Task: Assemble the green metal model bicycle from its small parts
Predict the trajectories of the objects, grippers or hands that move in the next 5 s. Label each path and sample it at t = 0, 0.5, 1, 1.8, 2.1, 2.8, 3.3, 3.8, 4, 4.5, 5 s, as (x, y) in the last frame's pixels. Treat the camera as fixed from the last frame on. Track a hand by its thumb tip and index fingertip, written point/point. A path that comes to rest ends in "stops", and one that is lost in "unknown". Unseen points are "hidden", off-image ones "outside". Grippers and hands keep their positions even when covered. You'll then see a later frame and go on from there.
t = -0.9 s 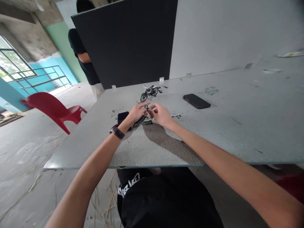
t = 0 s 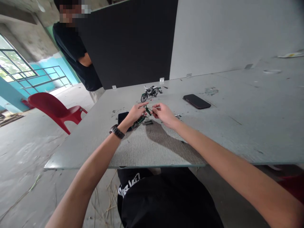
small screwdriver: (156, 108) (155, 108) (156, 110) (155, 109) (155, 110) (158, 105) (164, 109) (166, 110) (167, 109) (167, 116) (167, 117)
silver miniature handlebar: (178, 117) (178, 117) (178, 117) (178, 117) (178, 117) hidden hidden hidden hidden (176, 113) (176, 102)
left hand: (145, 110)/(149, 103) (145, 111)/(150, 103) (145, 111)/(150, 103) (144, 110)/(151, 106) (144, 111)/(151, 106) (145, 109)/(148, 101) (148, 108)/(149, 107) (145, 108)/(144, 110) (143, 108)/(144, 111) (144, 111)/(145, 109) (148, 109)/(148, 112)
right hand: (150, 108)/(152, 108) (152, 109)/(153, 107) (151, 110)/(154, 108) (150, 109)/(154, 107) (150, 110)/(153, 107) (155, 107)/(157, 106) (153, 110)/(156, 110) (164, 110)/(163, 111) (164, 110)/(162, 109) (173, 117)/(171, 114) (172, 105)/(172, 106)

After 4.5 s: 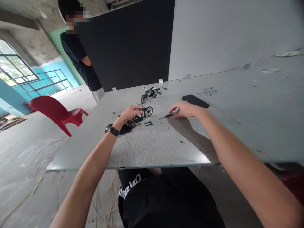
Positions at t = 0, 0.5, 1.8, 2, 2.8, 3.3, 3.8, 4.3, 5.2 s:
green model bicycle: (141, 116) (144, 115) (147, 116) (147, 116) (147, 115) stops
silver miniature handlebar: (174, 113) (175, 103) (150, 105) (150, 105) (148, 106) (148, 106) (147, 107) (141, 107) (137, 108)
right hand: (172, 118)/(170, 114) (170, 106)/(170, 107) (150, 106)/(147, 104) (150, 106)/(146, 105) (150, 108)/(143, 107) (150, 108)/(145, 108) stops

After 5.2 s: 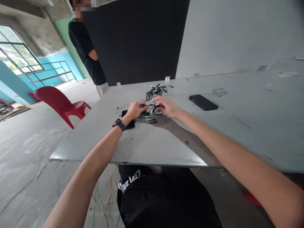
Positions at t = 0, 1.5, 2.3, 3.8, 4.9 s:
green model bicycle: (152, 110) (148, 100) stops
silver miniature handlebar: (143, 104) (143, 93) (139, 97) (138, 98) (137, 99)
small green bicycle rack piece: (152, 121) (152, 122) (159, 107) (156, 109) (156, 109)
left hand: (151, 106)/(146, 110) (147, 100)/(144, 103) (147, 100)/(146, 104) (150, 102)/(149, 105) (151, 102)/(147, 105)
right hand: (157, 108)/(152, 102) (152, 123)/(153, 124) (157, 107)/(158, 106) (155, 110)/(157, 108) (155, 109)/(155, 112)

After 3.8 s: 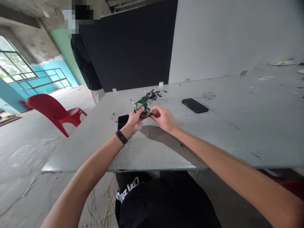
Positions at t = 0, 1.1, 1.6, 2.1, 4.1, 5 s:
right hand: (150, 115)/(151, 113) (149, 114)/(149, 116) (151, 114)/(148, 115) (151, 114)/(149, 118) (151, 117)/(151, 122) (150, 115)/(147, 115)

